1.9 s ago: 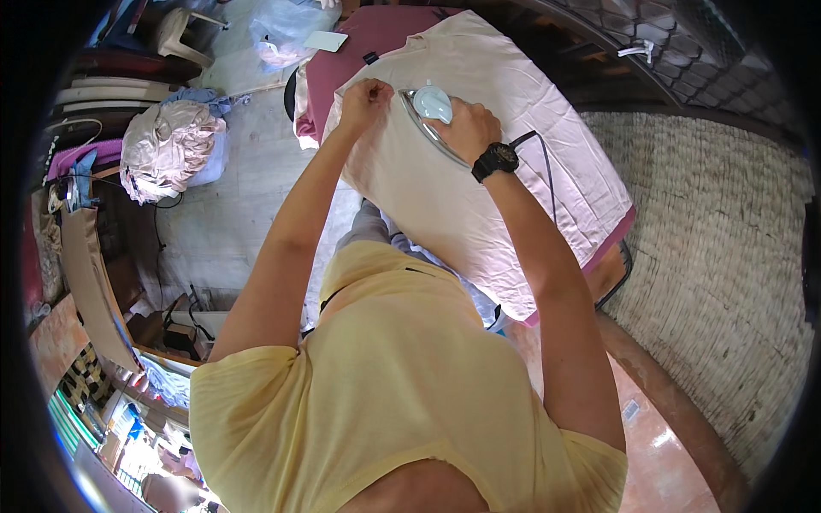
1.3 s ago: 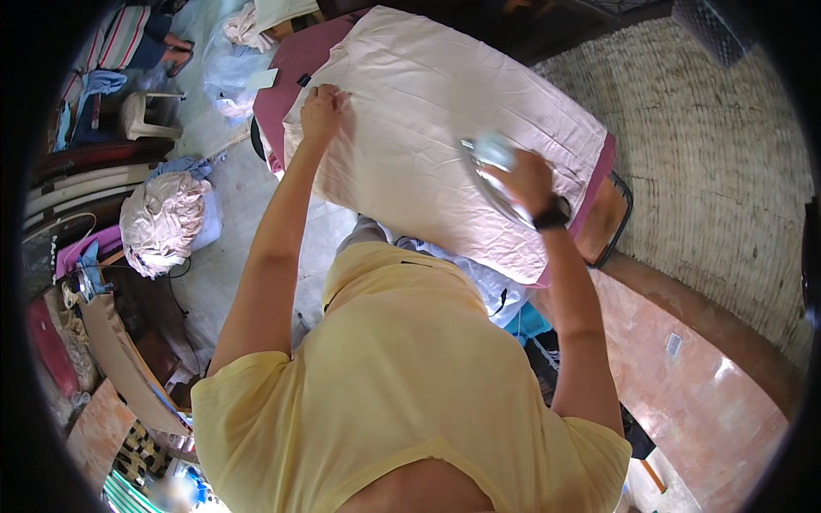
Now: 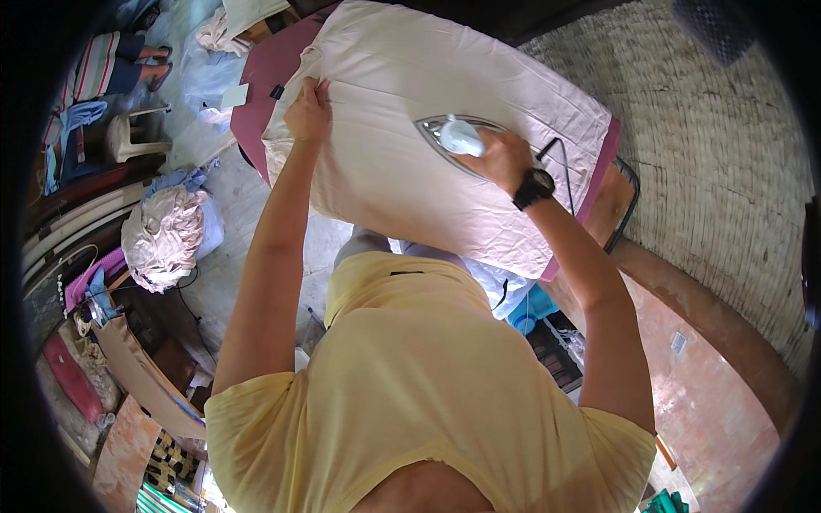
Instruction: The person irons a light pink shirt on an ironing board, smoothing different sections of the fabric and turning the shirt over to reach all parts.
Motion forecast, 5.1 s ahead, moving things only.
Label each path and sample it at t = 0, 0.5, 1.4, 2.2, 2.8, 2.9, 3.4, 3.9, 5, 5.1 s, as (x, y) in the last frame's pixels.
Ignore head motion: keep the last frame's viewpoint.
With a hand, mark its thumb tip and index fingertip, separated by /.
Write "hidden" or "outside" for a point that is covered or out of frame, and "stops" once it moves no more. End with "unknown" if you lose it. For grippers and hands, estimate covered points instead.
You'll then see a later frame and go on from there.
white and light blue clothes iron: (464, 144) (451, 141) (502, 153) (558, 202) (558, 196) (565, 179) (537, 244) (542, 248) (537, 256) (537, 255)
light pink shirt: (436, 135) (441, 137) (446, 135) (447, 134) (444, 131) (444, 129) (475, 156) stops
left hand: (327, 82)/(316, 87) (324, 85)/(313, 89) (320, 81)/(307, 85) (321, 81)/(306, 89) (322, 81)/(307, 87) (321, 81)/(306, 87) (366, 74)/(346, 70) (550, 191)/(574, 182) (548, 192)/(568, 192) (540, 192)/(562, 196)
right hand: (455, 154)/(473, 132) (440, 156)/(455, 134) (511, 141)/(511, 152) (562, 183)/(566, 204) (571, 174)/(570, 198) (577, 156)/(577, 180) (539, 235)/(541, 253) (547, 238)/(547, 255) (541, 248)/(539, 264) (540, 247)/(539, 264)

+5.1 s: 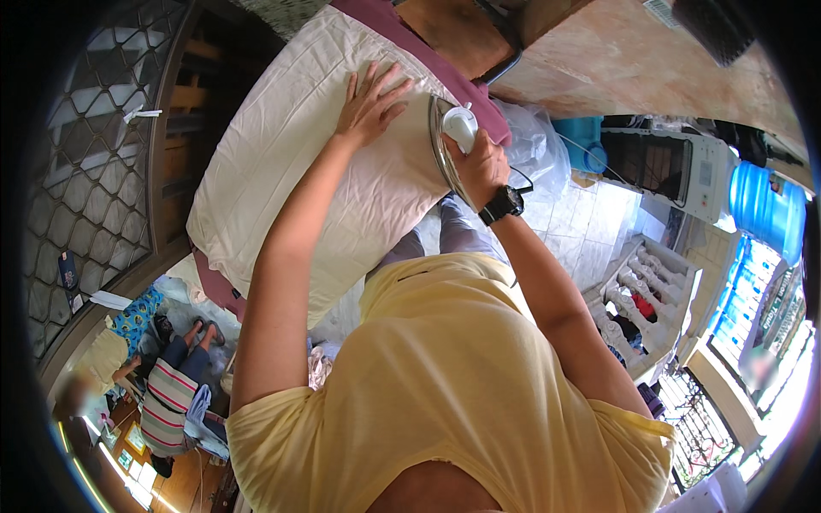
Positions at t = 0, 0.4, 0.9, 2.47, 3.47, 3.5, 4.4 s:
white and light blue clothes iron: (457, 142) (467, 141) (459, 131) (351, 175) (360, 212) (356, 213) (302, 296)
light pink shirt: (333, 173) (333, 173) (347, 158) (305, 197) (291, 197) (290, 196) (300, 190)
left hand: (399, 103)/(412, 80) (381, 63)/(389, 52) (393, 54)/(383, 47) (280, 309)/(279, 314) (281, 303)/(282, 311) (281, 303)/(282, 311) (306, 306)/(312, 308)
right hand: (445, 137)/(473, 142) (453, 139)/(481, 133) (448, 134)/(473, 121) (348, 189)/(346, 156) (360, 228)/(356, 199) (359, 229)/(355, 200) (306, 312)/(295, 287)

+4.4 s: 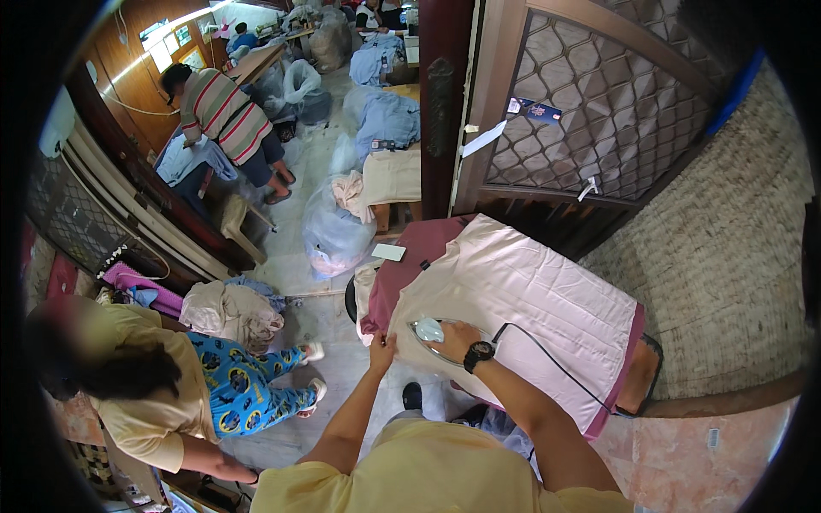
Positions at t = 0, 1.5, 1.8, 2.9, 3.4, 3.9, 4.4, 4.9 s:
white and light blue clothes iron: (439, 337) (581, 434) (593, 408) (583, 434) (579, 391) (532, 362) (456, 329) (464, 301)
light pink shirt: (513, 318) (541, 336) (553, 345) (550, 350) (537, 334) (508, 329) (509, 322) (507, 322)
left hand: (396, 333)/(391, 337) (583, 370)/(596, 370) (611, 355)/(620, 352) (609, 353)/(618, 344) (458, 321)/(453, 307) (395, 312)/(387, 311) (406, 297)/(395, 297) (410, 297)/(406, 291)
right hand: (427, 343)/(442, 329) (587, 429)/(587, 440) (593, 405)/(596, 418) (570, 434)/(578, 439) (568, 398)/(581, 389) (526, 366)/(539, 355) (445, 333)/(460, 316) (451, 305)/(466, 293)

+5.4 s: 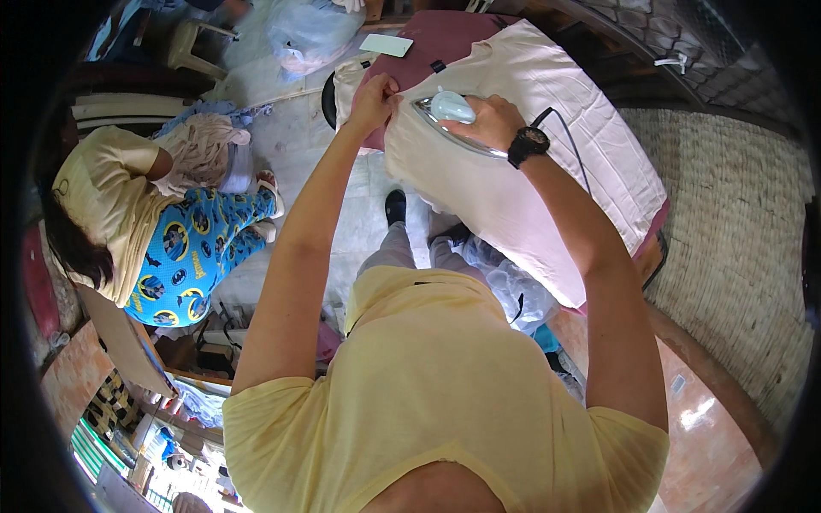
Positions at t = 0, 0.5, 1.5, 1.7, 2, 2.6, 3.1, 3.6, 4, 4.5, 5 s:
white and light blue clothes iron: (458, 121) (434, 115) (396, 124) (393, 137) (418, 172) (428, 165) (421, 176) (420, 173) (561, 268) (524, 178) (553, 223)
left hand: (402, 97)/(395, 91) (393, 138)/(388, 143) (387, 159)/(385, 170) (385, 160)/(385, 170) (370, 165)/(383, 165) (372, 148)/(382, 156) (369, 150)/(373, 160) (364, 151)/(376, 155) (400, 147)/(396, 139) (464, 143)/(469, 131) (473, 148)/(475, 134)
right hand: (445, 126)/(461, 102) (421, 125)/(440, 102) (374, 136)/(402, 114) (376, 149)/(402, 124) (404, 182)/(427, 161) (408, 173)/(435, 164) (401, 190)/(429, 173) (396, 187)/(424, 172) (547, 273)/(567, 267) (516, 168)/(522, 178) (548, 231)/(551, 223)

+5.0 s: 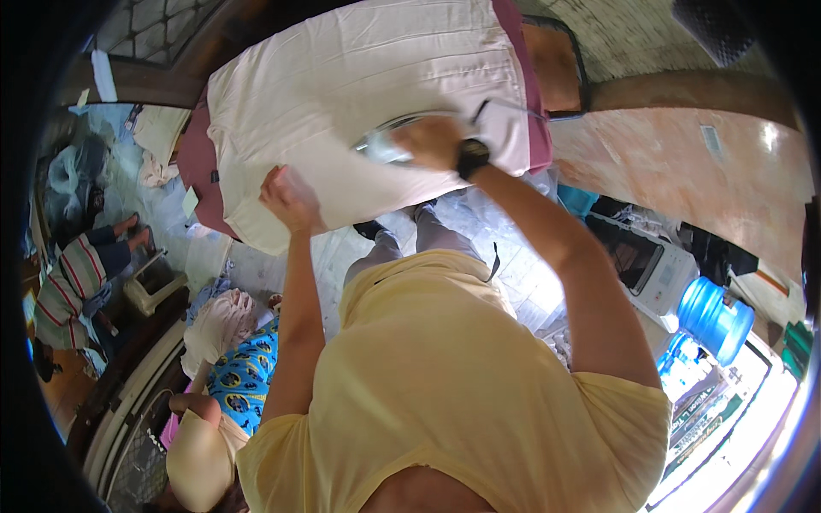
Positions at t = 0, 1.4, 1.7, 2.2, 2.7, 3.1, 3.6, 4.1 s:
white and light blue clothes iron: (404, 141) (533, 124) (569, 71) stops
light pink shirt: (366, 109) (366, 109) (366, 109) (375, 112) (372, 116) (359, 118) (358, 94) (366, 90)
left hand: (285, 182)/(280, 169) (406, 165)/(403, 137) (299, 159)/(283, 144) (231, 137)/(211, 142) (224, 120)/(213, 132) (187, 107)/(180, 109) (218, 156)/(199, 157) (249, 193)/(240, 203)
right hand: (402, 154)/(399, 144) (535, 101)/(542, 116) (563, 38)/(571, 56) (558, 49)/(583, 55) (498, 52)/(511, 51) (495, 4)/(508, 8) (507, 62)/(518, 60) (516, 112)/(523, 116)

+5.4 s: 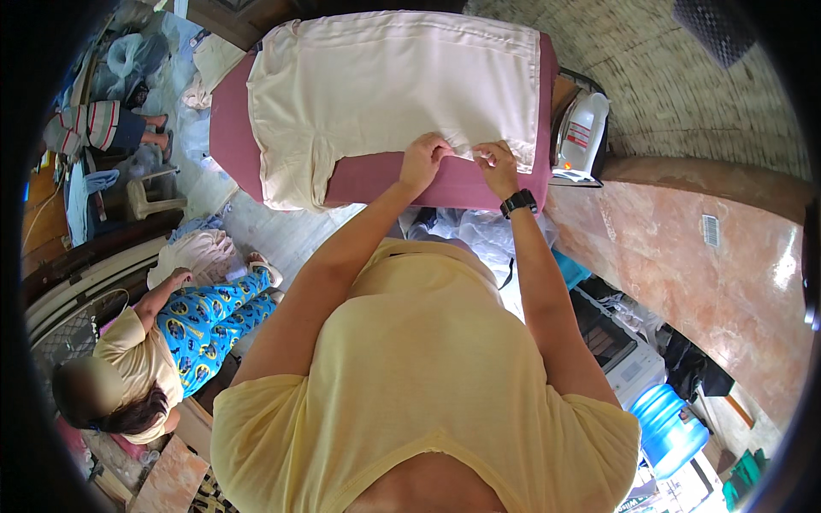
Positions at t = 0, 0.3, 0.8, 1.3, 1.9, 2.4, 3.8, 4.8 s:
white and light blue clothes iron: (581, 133) (581, 133) (581, 133) (551, 110) (518, 132) (479, 117) (378, 145) (323, 114)
light pink shirt: (391, 92) (394, 91) (395, 87) (395, 87) (395, 87) (395, 87) (368, 91) (355, 84)
left hand: (447, 150)/(447, 148) (432, 218)/(433, 214) (496, 187)/(504, 160) (509, 202)/(523, 172) (386, 153)/(390, 156) (391, 139)/(388, 142) (270, 147)/(263, 153) (262, 100)/(255, 101)
right hand: (477, 160)/(476, 149) (476, 159)/(477, 152) (568, 145)/(587, 152) (549, 84)/(568, 101) (515, 115)/(532, 132) (476, 102)/(489, 108) (373, 153)/(392, 135) (323, 119)/(338, 102)

